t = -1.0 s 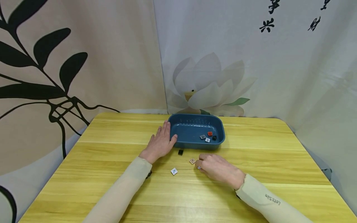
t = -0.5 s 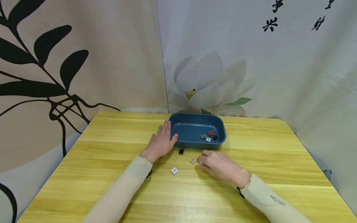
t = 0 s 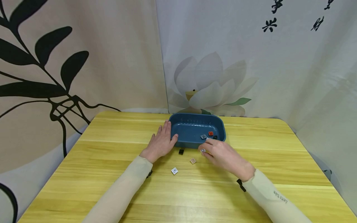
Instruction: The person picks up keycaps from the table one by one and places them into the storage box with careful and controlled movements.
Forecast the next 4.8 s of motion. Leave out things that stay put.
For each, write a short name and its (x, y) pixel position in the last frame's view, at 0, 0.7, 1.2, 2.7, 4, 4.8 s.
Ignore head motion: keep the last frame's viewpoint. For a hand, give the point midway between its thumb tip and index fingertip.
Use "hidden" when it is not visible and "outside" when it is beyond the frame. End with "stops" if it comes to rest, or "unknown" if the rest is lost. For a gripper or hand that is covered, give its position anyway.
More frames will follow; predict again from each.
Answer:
white keycap: (203, 150) (202, 134) (200, 130) (196, 134) stops
right hand: (197, 153) (196, 136) (194, 131) (191, 131) (216, 121) (216, 124)

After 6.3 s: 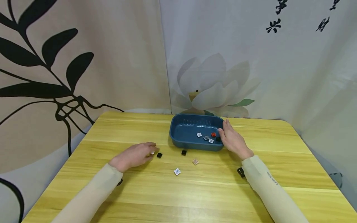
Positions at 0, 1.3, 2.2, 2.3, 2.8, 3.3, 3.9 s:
pale pink keycap: (153, 152) hidden hidden hidden hidden hidden (188, 135)
left hand: (152, 154) (168, 143) (188, 132) (188, 132) (189, 131) (187, 133) (186, 129)

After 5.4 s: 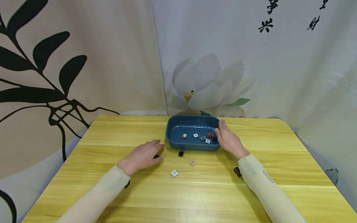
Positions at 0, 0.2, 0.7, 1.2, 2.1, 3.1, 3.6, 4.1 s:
black keycap: (156, 157) (156, 157) (157, 156) (156, 155) (165, 142) (181, 130) hidden hidden
left hand: (160, 153) (158, 156) (155, 158) (155, 157) (165, 143) (180, 132) stops

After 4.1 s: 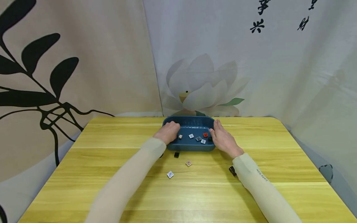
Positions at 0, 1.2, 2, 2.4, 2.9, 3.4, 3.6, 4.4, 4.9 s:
left hand: (175, 133) (177, 133) (175, 150) (173, 159) (174, 171) (169, 178) (168, 178) (166, 174) (169, 165)

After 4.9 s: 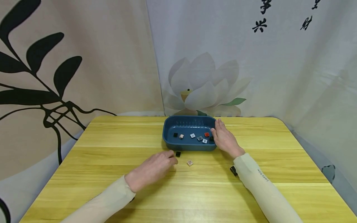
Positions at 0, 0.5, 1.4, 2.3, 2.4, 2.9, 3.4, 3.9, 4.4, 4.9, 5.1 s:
white keycap: hidden hidden (183, 135) (190, 136) stops
left hand: (171, 164) (175, 150) (183, 137) (189, 137) (189, 137) (189, 137) (187, 132) (186, 138) (188, 149) (183, 159) (182, 161)

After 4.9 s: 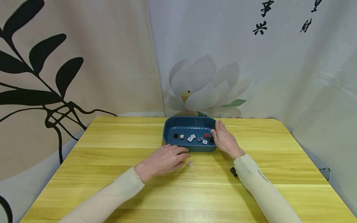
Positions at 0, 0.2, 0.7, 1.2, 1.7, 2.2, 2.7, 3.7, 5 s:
black keycap: hidden hidden (178, 156) (177, 157) (176, 158) (175, 160) (177, 150) (181, 132) hidden
left hand: (184, 159) (183, 162) (178, 164) (172, 163) (170, 164) (173, 160) (176, 150) (179, 135) (182, 137)

